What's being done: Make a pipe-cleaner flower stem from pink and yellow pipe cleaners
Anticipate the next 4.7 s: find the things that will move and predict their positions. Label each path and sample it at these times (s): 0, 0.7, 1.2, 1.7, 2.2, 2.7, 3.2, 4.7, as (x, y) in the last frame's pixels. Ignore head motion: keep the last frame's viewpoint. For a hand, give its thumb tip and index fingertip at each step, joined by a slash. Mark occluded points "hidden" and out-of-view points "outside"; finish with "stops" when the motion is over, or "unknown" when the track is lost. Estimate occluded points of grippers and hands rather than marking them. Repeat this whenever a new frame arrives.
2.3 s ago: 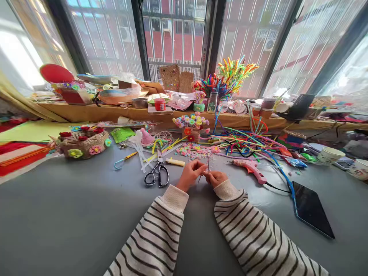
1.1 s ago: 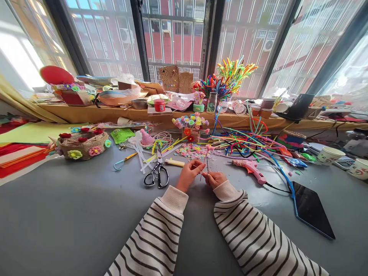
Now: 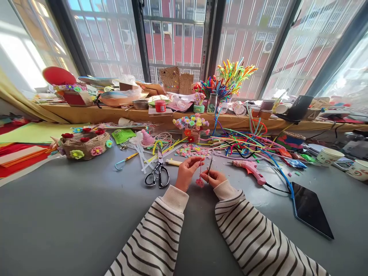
small silver scissors: (209, 168) (221, 165) (210, 167) (210, 168) (207, 170) stops
pink pipe-cleaner flower: (200, 181) (207, 169) (203, 163) (202, 161) (202, 163) (201, 161) (203, 165) (198, 161)
left hand: (201, 162)/(202, 159) (211, 173)/(209, 168) (206, 165)/(202, 160) (205, 165)/(202, 158) (200, 159)/(204, 167) (205, 164)/(202, 157) (202, 161)/(203, 163) (203, 163)/(201, 161)
right hand: (201, 174)/(202, 178) (214, 164)/(213, 168) (204, 172)/(205, 183) (203, 172)/(208, 184) (200, 176)/(204, 185) (201, 174)/(207, 185) stops

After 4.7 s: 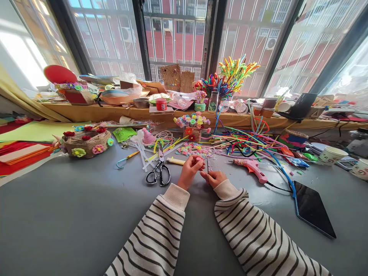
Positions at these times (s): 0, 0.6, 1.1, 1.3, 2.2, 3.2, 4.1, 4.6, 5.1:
pink pipe-cleaner flower: (199, 159) (202, 168) (203, 169) (206, 170) stops
left hand: (204, 161)/(201, 159) (202, 158)/(205, 161) (205, 161)/(204, 164) (207, 164)/(208, 166) (207, 163)/(206, 166) (208, 166)/(205, 168) stops

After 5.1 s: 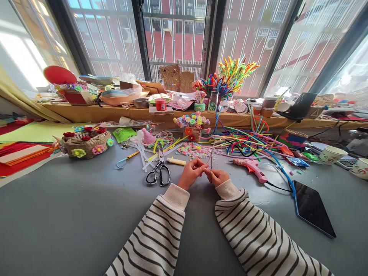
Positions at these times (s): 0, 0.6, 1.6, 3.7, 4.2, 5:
small silver scissors: (211, 166) (212, 166) (217, 175) (217, 184) stops
pink pipe-cleaner flower: (207, 170) (207, 170) (175, 137) (185, 117) (182, 119) hidden
left hand: (208, 166)/(204, 169) (208, 166)/(204, 169) (180, 139)/(180, 139) (192, 119)/(192, 121) (188, 124)/(189, 126) (187, 122)/(189, 109)
right hand: (205, 169)/(210, 184) (205, 169)/(206, 183) (210, 176)/(210, 190) (211, 189)/(211, 201) stops

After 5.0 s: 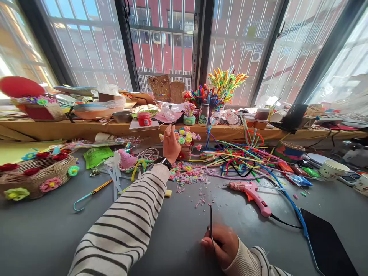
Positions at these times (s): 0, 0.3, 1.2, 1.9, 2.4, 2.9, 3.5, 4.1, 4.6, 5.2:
small silver scissors: (211, 227) (210, 225) (246, 200) (249, 199) (253, 199) (242, 200) (238, 202) (238, 203) (238, 203) (220, 203)
short yellow pipe-cleaner piece: hidden hidden hidden hidden hidden hidden hidden hidden (200, 170) (187, 172)
left hand: (175, 140)/(176, 126) (184, 148)/(188, 134) (202, 206)/(199, 188) (218, 219)/(215, 196) (206, 209)/(200, 188) unknown
right hand: (203, 240)/(205, 253) (203, 238)/(206, 249) (235, 198)/(232, 214) (236, 199)/(234, 213) (240, 197)/(236, 212) (231, 201)/(231, 216) (228, 203)/(229, 220) (227, 204)/(228, 220) (228, 204)/(229, 217) (223, 209)/(227, 214)

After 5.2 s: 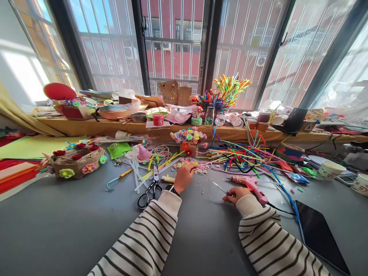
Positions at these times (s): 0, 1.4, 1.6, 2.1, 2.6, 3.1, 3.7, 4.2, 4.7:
left hand: (196, 169)/(199, 168) (189, 161)/(190, 165) (188, 162)/(189, 165) (189, 162)/(190, 167) (185, 161)/(187, 166) (191, 162)/(193, 168) (192, 165)/(192, 168) (192, 165)/(188, 165) (188, 163)/(187, 162)

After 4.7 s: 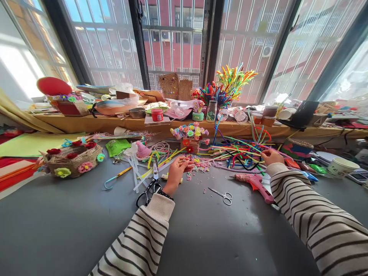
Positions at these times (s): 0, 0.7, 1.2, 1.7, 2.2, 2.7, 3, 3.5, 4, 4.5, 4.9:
long pink pipe cleaner: hidden hidden hidden hidden (223, 146) (231, 138) (229, 140) (228, 141) (228, 141) (227, 144) (225, 146)
left hand: (189, 160)/(188, 160) (192, 165)/(190, 169) (190, 163)/(191, 166) (187, 162)/(189, 164) (188, 163)/(189, 163) (206, 153)/(206, 159) (214, 150)/(215, 152) (216, 149)/(218, 146) (215, 151)/(220, 148) (219, 150)/(220, 150) (222, 148)/(222, 149)
right hand: (261, 154)/(262, 154) (226, 155)/(222, 154) (225, 151)/(221, 145) (224, 153)/(221, 149) (225, 148)/(225, 149) (231, 142)/(233, 142) (230, 143)/(232, 144) (230, 143)/(232, 144) (230, 143)/(231, 144) (230, 145)/(230, 146) (229, 148)/(227, 148)

